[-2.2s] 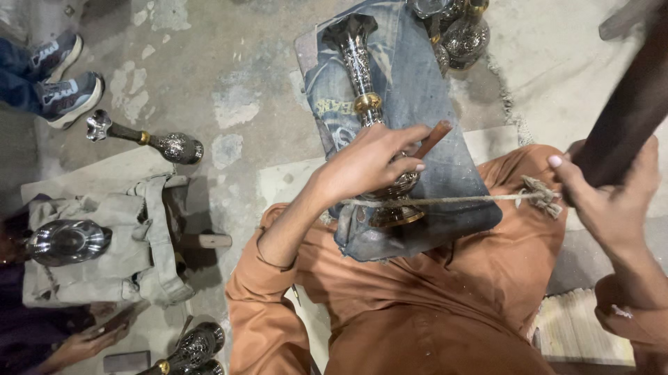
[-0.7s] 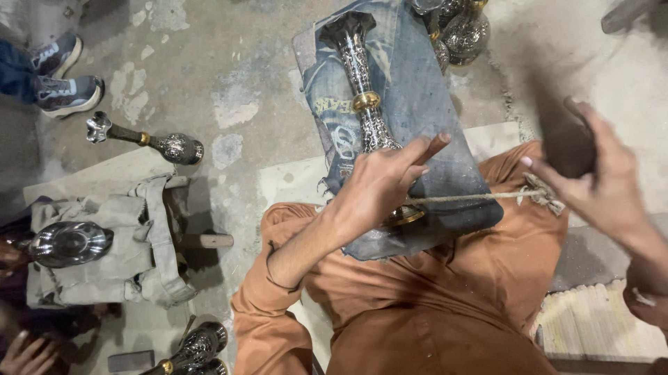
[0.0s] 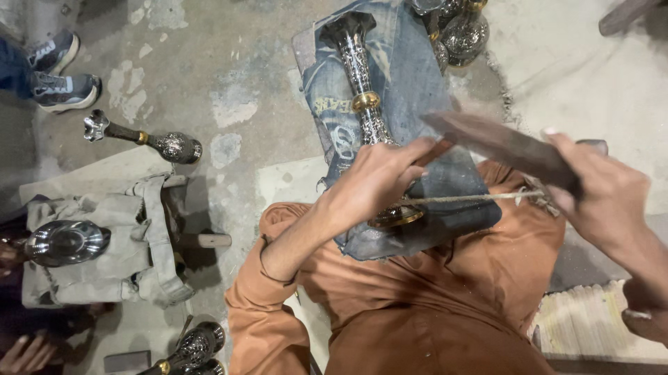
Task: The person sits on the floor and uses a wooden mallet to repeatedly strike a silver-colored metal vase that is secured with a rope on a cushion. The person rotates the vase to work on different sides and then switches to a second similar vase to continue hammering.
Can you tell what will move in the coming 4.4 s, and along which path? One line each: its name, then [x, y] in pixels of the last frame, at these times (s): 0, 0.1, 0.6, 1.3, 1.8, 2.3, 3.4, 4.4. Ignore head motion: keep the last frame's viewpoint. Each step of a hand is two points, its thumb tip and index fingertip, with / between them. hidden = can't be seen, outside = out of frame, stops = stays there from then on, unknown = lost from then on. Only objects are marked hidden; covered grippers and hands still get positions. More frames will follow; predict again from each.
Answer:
wooden mallet stick: [503, 149] [577, 127] [525, 140] [510, 147] [602, 166] [613, 153] [592, 145] [501, 171]
small chisel with reddish-brown handle: [428, 156] [428, 156] [429, 145] [438, 151] [424, 163] [441, 165] [435, 173] [417, 177]
left hand: [419, 174]/[443, 137] [423, 171]/[442, 137] [433, 163]/[442, 128] [433, 169]/[441, 146] [427, 183]/[445, 138] [434, 175]/[463, 146] [424, 182]/[450, 167] [415, 192]/[429, 176]
right hand: [542, 184]/[546, 137] [540, 166]/[588, 113] [531, 190]/[558, 148] [529, 191]/[541, 146] [526, 214]/[548, 193] [538, 205]/[590, 179] [549, 207]/[587, 168] [547, 203]/[548, 148]

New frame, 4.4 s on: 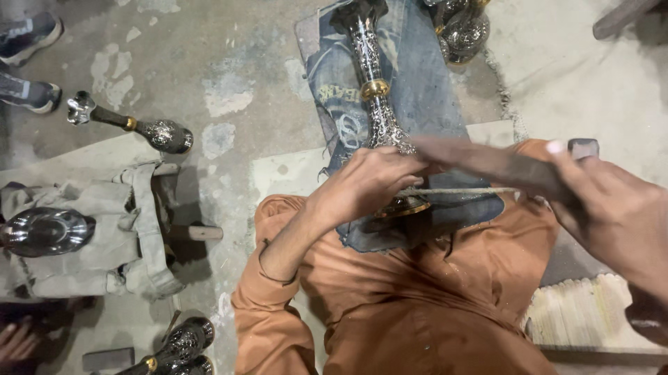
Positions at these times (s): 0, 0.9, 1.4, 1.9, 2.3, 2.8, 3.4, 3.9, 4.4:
wooden mallet stick: [499, 167] [476, 171] [498, 138] [462, 170] [456, 169] [437, 163] [404, 177] [434, 175] [507, 157]
small chisel with reddish-brown handle: [420, 169] [408, 171] [402, 172] hidden hidden hidden hidden hidden [287, 150]
left hand: [417, 184]/[432, 168] [410, 181]/[414, 175] [398, 184]/[401, 171] [384, 189]/[389, 177] [380, 187]/[390, 175] [376, 188]/[383, 179] [372, 192]/[374, 176] [371, 188]/[371, 173] [299, 154]/[290, 144]
right hand: [542, 198]/[546, 144] [549, 196]/[537, 150] [539, 185]/[556, 110] [542, 187]/[500, 131] [556, 180]/[501, 141] [528, 145]/[481, 118] [527, 174]/[467, 136] [490, 156]/[417, 140] [571, 183]/[555, 116]

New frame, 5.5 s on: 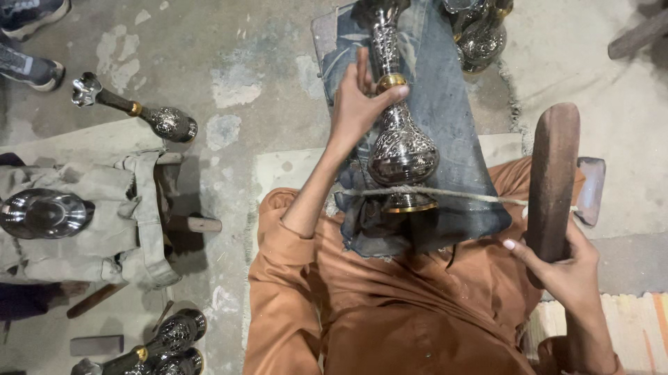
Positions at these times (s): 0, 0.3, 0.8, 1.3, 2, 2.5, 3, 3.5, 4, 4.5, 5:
wooden mallet stick: [551, 192] [544, 191] [543, 185] [535, 180] [532, 184] [548, 187] [595, 176] [627, 186] [578, 206] [615, 139] [589, 162]
small chisel with reddish-brown handle: [363, 81] [363, 89] [360, 93] [279, 191] [312, 154] [436, 144] [472, 158] [469, 160] [466, 159] [453, 158] [445, 161]
left hand: [402, 93]/[370, 65] [390, 93]/[380, 87] [396, 93]/[375, 91] [296, 183]/[281, 166] [330, 161]/[328, 137] [443, 164]/[457, 122] [456, 158]/[510, 137] [450, 164]/[497, 140] [443, 165]/[495, 141] [440, 167]/[473, 146] [437, 171]/[461, 153]
right hand: [512, 242]/[529, 228] [505, 240]/[524, 227] [506, 234]/[526, 220] [500, 231]/[516, 220] [498, 237]/[510, 219] [524, 246]/[535, 219] [559, 228]/[626, 202] [558, 222]/[605, 195] [560, 230]/[592, 195] [574, 210]/[618, 173] [583, 200]/[633, 140]

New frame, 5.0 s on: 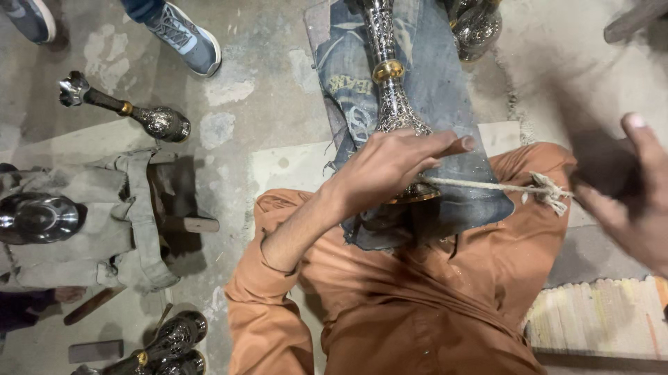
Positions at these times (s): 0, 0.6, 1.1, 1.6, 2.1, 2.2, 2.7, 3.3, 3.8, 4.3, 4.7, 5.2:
wooden mallet stick: [590, 146] [600, 103] [510, 142] [495, 145] [518, 141] [483, 151] [475, 134] [428, 148] [443, 163] [514, 152] [524, 150] [544, 144]
small chisel with reddish-brown handle: [445, 150] [431, 150] [421, 159] hidden hidden hidden [395, 171] hidden hidden [331, 112] [364, 87] [356, 87]
left hand: [436, 160]/[460, 141] [425, 164]/[439, 143] [415, 166]/[431, 150] [414, 169]/[422, 156] [396, 166]/[411, 153] [395, 163]/[415, 155] [387, 164]/[401, 155] [380, 168]/[388, 156] [379, 170]/[383, 154] [336, 114]/[335, 107] [387, 87]/[388, 82] [391, 88]/[370, 89]
right hand: [584, 185]/[633, 122] [570, 174]/[606, 127] [578, 185]/[589, 132] [579, 184]/[579, 142] [564, 167]/[593, 99] [570, 164]/[553, 118] [551, 169]/[562, 98] [537, 157]/[496, 105] [546, 163]/[482, 131] [556, 193]/[560, 128] [531, 209]/[541, 169] [537, 210]/[550, 187]

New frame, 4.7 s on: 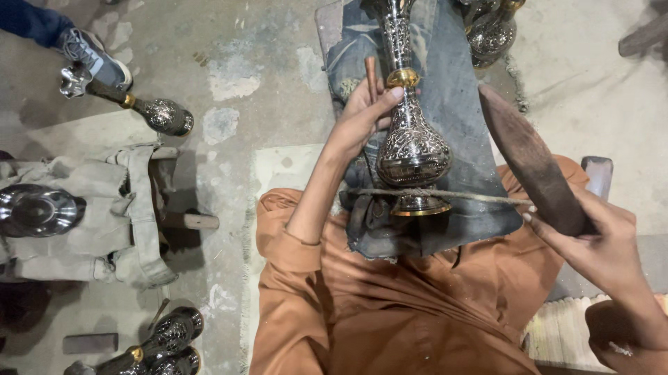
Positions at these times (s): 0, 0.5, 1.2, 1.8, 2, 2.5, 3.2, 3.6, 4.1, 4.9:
wooden mallet stick: [532, 161] [553, 156] [634, 146] [609, 138] [590, 138] [530, 155] [497, 165] [487, 157] [463, 168] [552, 96]
small chisel with reddish-brown handle: [373, 90] [365, 90] [394, 147] [442, 171] [439, 164] [428, 167] hidden hidden hidden [386, 145]
left hand: [397, 91]/[397, 86] [401, 92]/[378, 92] [410, 164]/[407, 141] [436, 178]/[450, 161] [433, 174]/[444, 147] [424, 180]/[427, 164] [413, 184]/[414, 169] [401, 183]/[406, 166] [398, 180]/[401, 167] [400, 160]/[396, 133]
right hand: [537, 222]/[550, 182] [543, 223]/[557, 200] [568, 238]/[578, 202] [593, 221]/[632, 181] [615, 198]/[633, 180] [619, 189]/[629, 148] [600, 181]/[600, 139] [588, 166]/[552, 132] [577, 168]/[525, 124] [607, 131]/[609, 77]

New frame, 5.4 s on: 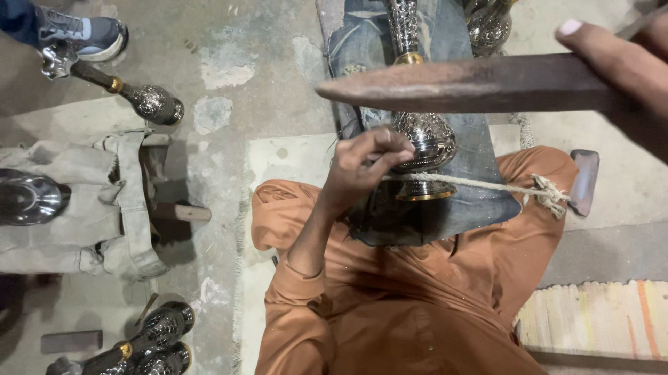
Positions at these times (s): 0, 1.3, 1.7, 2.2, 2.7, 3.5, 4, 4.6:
wooden mallet stick: [491, 84] [457, 102] [457, 106] [472, 101] [506, 31] [414, 41] [457, 101] [457, 113]
right hand: [585, 79]/[591, 42] [557, 85]/[510, 42] [555, 91]/[502, 49] [587, 76]/[539, 49] [582, 60]/[540, 26] [537, 89]/[506, 42] [526, 94]/[479, 55] [533, 105]/[487, 63]

